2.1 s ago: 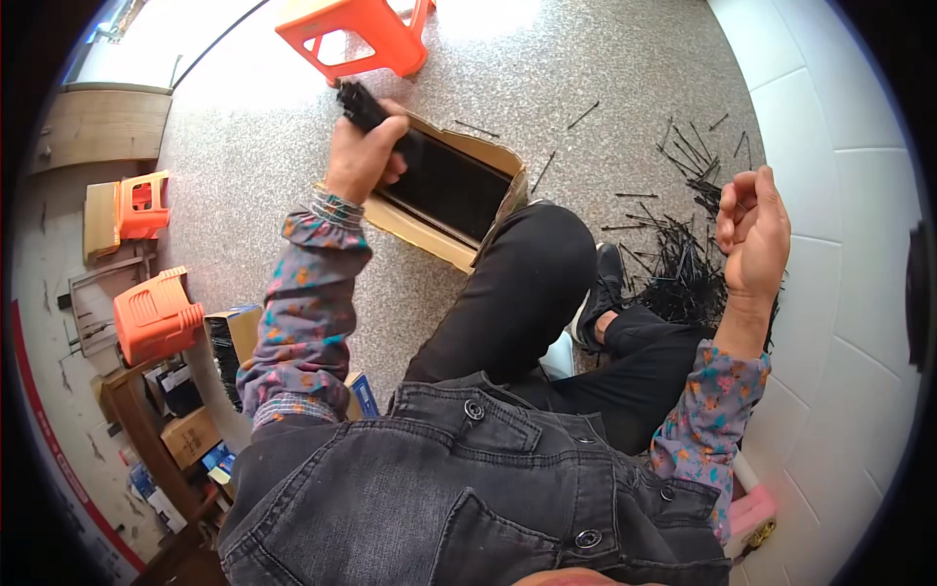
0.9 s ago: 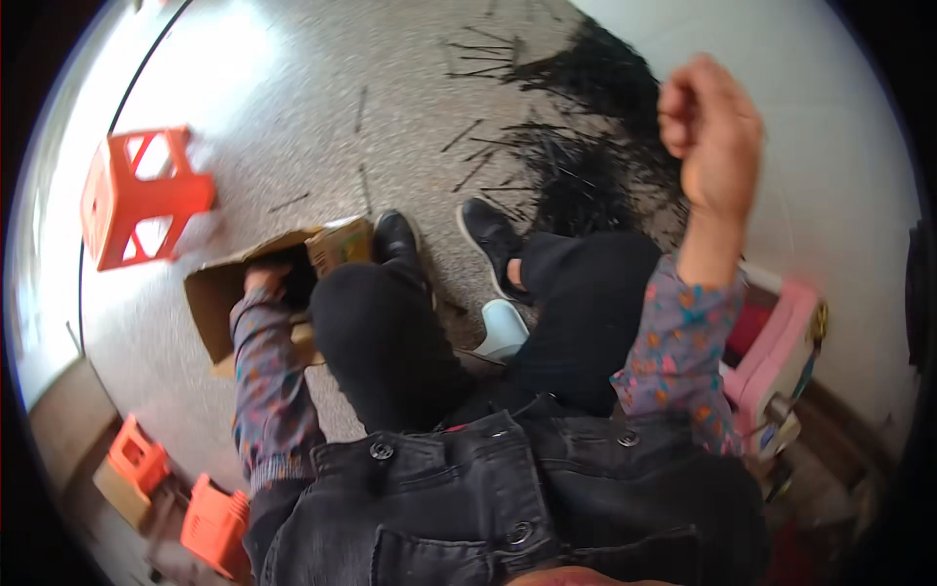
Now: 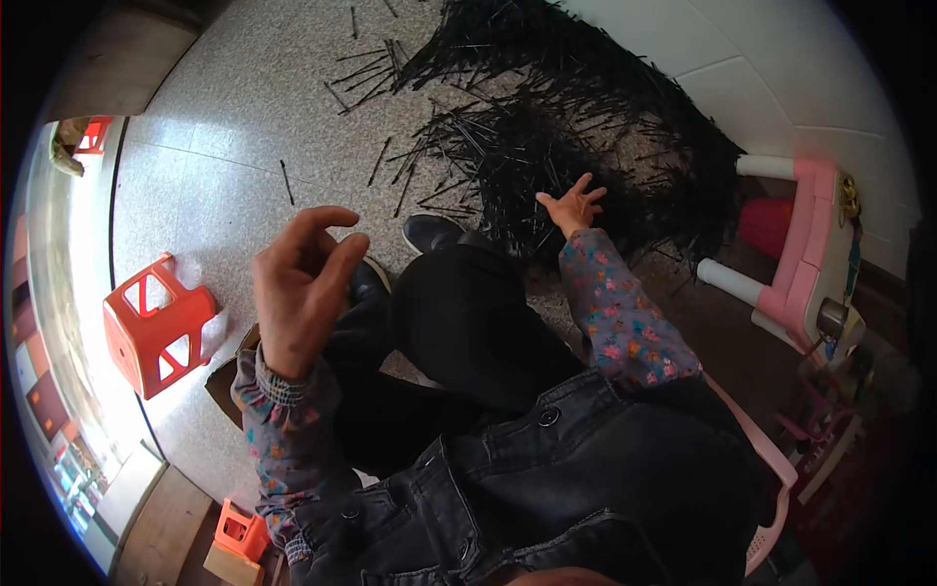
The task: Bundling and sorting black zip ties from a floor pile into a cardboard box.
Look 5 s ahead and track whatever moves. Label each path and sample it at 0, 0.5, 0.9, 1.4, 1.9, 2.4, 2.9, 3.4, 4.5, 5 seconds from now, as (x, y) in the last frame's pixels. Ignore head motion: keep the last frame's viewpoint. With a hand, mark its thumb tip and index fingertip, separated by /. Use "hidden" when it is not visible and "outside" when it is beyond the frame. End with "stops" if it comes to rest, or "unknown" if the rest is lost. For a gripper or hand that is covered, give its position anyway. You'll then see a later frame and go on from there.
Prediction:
bundle of black zip ties: hidden hidden (607, 57) (286, 63) (279, 102) (249, 145) (264, 151) (269, 187) (270, 224) (271, 222)
left hand: (357, 241)/(349, 225) (335, 221)/(324, 209) (309, 199)/(304, 191) (216, 174)/(227, 170) (205, 178)/(221, 173) (206, 178)/(287, 177) (192, 184)/(290, 182) (197, 189)/(308, 196) (211, 239)/(300, 205) (190, 238)/(306, 200)
right hand: (546, 196)/(588, 175) (602, 175)/(620, 157) (597, 63)/(597, 52) (277, 48)/(282, 31) (264, 89)/(269, 73) (240, 134)/(243, 111) (255, 143)/(255, 119) (256, 200)/(247, 173) (282, 229)/(268, 217) (279, 223)/(268, 204)

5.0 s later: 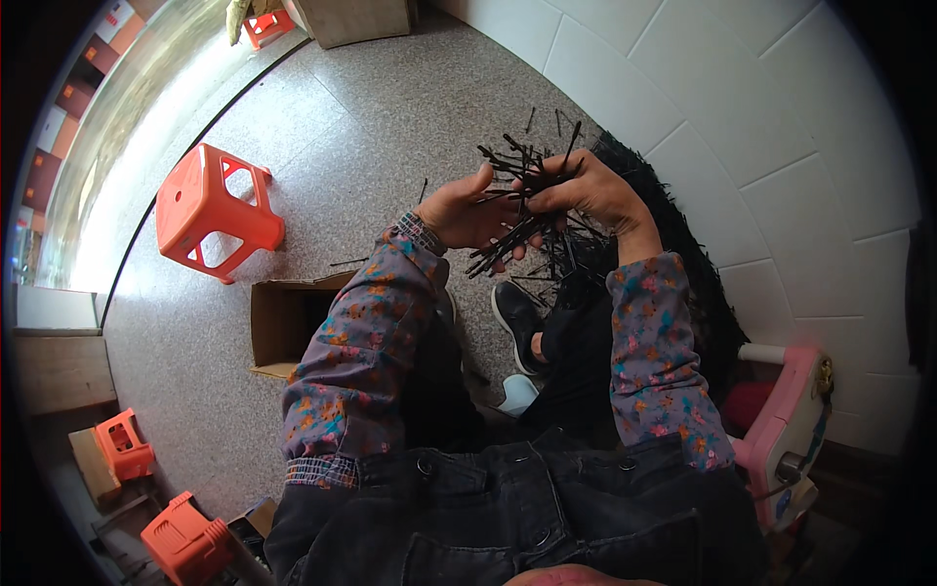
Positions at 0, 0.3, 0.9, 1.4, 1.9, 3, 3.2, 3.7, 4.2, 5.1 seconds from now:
bundle of black zip ties: (527, 199) (527, 198) (513, 214) (509, 213) (496, 214) (474, 176) (474, 180) (504, 201) (498, 188) (472, 161)
left hand: (481, 160)/(545, 206) (473, 148)/(546, 201) (525, 229)/(538, 229) (540, 233)/(532, 240) (529, 218)/(525, 231) (500, 163)/(520, 167) (499, 162)/(519, 170) (529, 194)/(546, 218) (508, 165)/(529, 162) (450, 125)/(465, 104)
right hand: (537, 203)/(524, 190) (538, 204)/(524, 190) (531, 221)/(517, 208) (523, 191)/(518, 183) (586, 152)/(588, 154) (542, 177)/(536, 185) (550, 179)/(538, 176) (563, 127)/(543, 121) (570, 120)/(525, 139) (523, 170)/(518, 185)

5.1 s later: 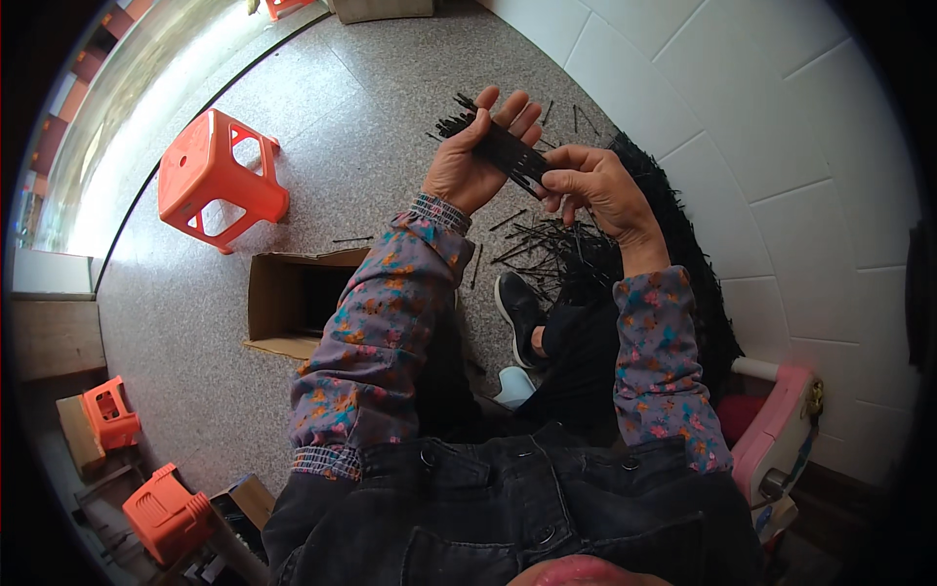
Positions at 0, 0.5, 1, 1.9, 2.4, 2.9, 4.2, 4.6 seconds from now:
bundle of black zip ties: (498, 146) (501, 142) (498, 141) (497, 147) (496, 151) (478, 158) (510, 169) (506, 166)
left hand: (479, 107)/(495, 88) (478, 105)/(493, 87) (472, 106)/(491, 84) (478, 109)/(498, 97) (478, 110)/(495, 111) (448, 102)/(466, 142) (506, 140)/(516, 158) (501, 139)/(507, 164)
right hand: (550, 161)/(541, 176) (573, 135)/(557, 164) (560, 160)/(558, 147) (562, 153)/(559, 158) (551, 139)/(527, 148) (571, 132)/(544, 141) (554, 263)/(538, 240) (535, 237)/(527, 226)

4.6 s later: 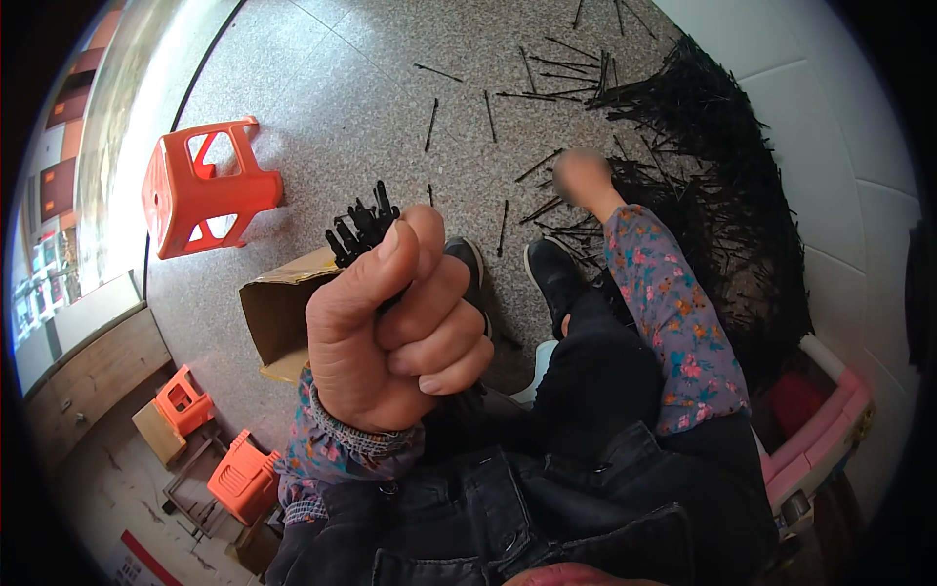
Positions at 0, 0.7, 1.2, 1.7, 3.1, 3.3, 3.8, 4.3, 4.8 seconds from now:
bundle of black zip ties: (398, 286) (410, 284) (407, 280) (413, 281) (388, 235) (384, 237) (373, 220) (396, 233) (373, 195)
small bunch of black zip ties: hidden hidden hidden (609, 165) (499, 177) (500, 174) (517, 176) (490, 209) (467, 231)
left hand: (382, 214)/(405, 271) (402, 217)/(410, 278) (404, 214)/(409, 274) (421, 189)/(405, 253) (370, 146)/(415, 168) (373, 150)/(412, 172) (379, 167)/(399, 152) (404, 208)/(461, 129) (342, 129)/(398, 122)
right hand: (579, 177)/(567, 163) (579, 242)/(581, 224) (575, 220)/(578, 216) (599, 170)/(596, 174) (477, 190)/(469, 207) (474, 193)/(470, 210) (491, 167)/(486, 185) (483, 206)/(470, 238) (461, 253)/(460, 266)

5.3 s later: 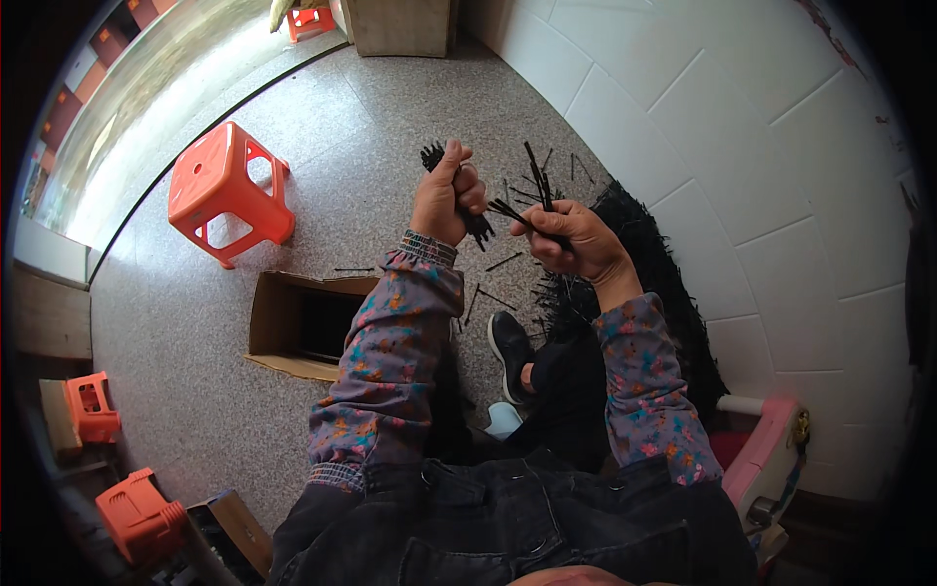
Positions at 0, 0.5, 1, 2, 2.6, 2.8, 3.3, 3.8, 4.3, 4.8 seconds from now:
bundle of black zip ties: (455, 192) (495, 210) (460, 202) (505, 235) (495, 229) (494, 226) (494, 225) (508, 231) (507, 227) (506, 218)
small bunch of black zip ties: (539, 208) (534, 219) (534, 207) (559, 239) (564, 225) (571, 203) (576, 192) (541, 200) (596, 167) hidden
left hand: (455, 147)/(472, 157) (527, 191)/(539, 196) (467, 153)/(480, 168) (536, 247)/(532, 249) (527, 225)/(519, 234) (526, 213)/(531, 223) (529, 204)/(535, 218) (522, 180)/(529, 214) (539, 212)/(545, 218) (530, 196)/(540, 198)
right hand: (537, 213)/(518, 231) (527, 224)/(512, 245) (534, 214)/(520, 229) (555, 245)/(551, 243) (588, 214)/(581, 215) (597, 198)/(587, 196) (581, 189)/(567, 187) (549, 204)/(537, 201) (629, 160)/(609, 163) (543, 186)/(545, 185)

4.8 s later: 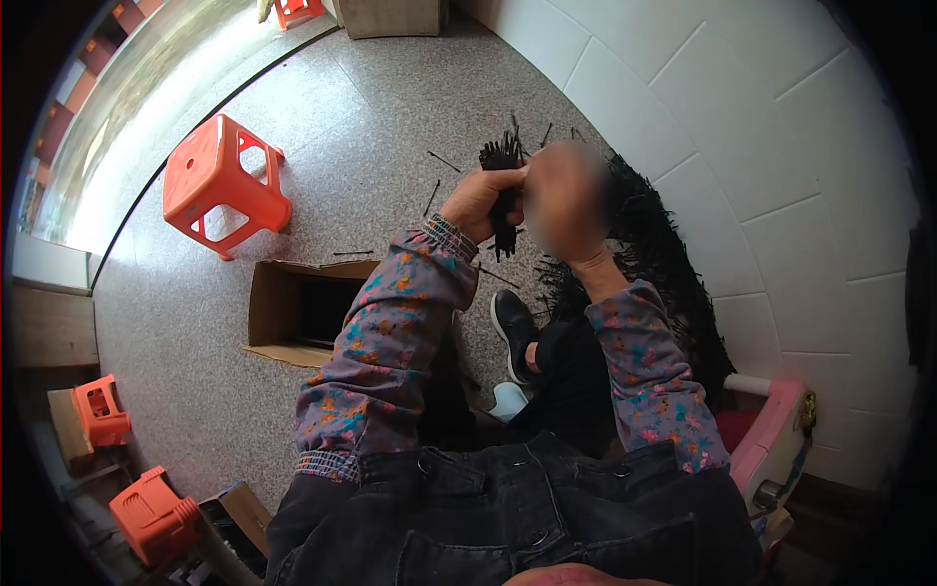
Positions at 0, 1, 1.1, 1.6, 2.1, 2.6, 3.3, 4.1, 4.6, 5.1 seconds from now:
bundle of black zip ties: (502, 193) (513, 220) (511, 214) (504, 202) (513, 175) (508, 189) (292, 299) hidden hidden hidden
handful of black zip ties: hidden hidden hidden hidden hidden hidden (661, 269) (645, 204) (623, 175) (517, 209)
left hand: (527, 171)/(537, 172) (551, 195)/(556, 207) (546, 182)/(552, 195) (528, 161)/(539, 177) (522, 169)/(532, 188) (519, 169)/(530, 187) (310, 274)/(304, 283) (395, 319)/(383, 320) (345, 207)/(351, 211) (512, 147)/(535, 171)
right hand: (540, 159)/(542, 159) (566, 145)/(528, 152) (596, 135)/(565, 133) (569, 294)/(576, 274) (554, 292)/(553, 250) (556, 291)/(554, 288) (649, 266)/(652, 269) (645, 187)/(649, 188) (623, 164)/(620, 165) (523, 216)/(508, 201)

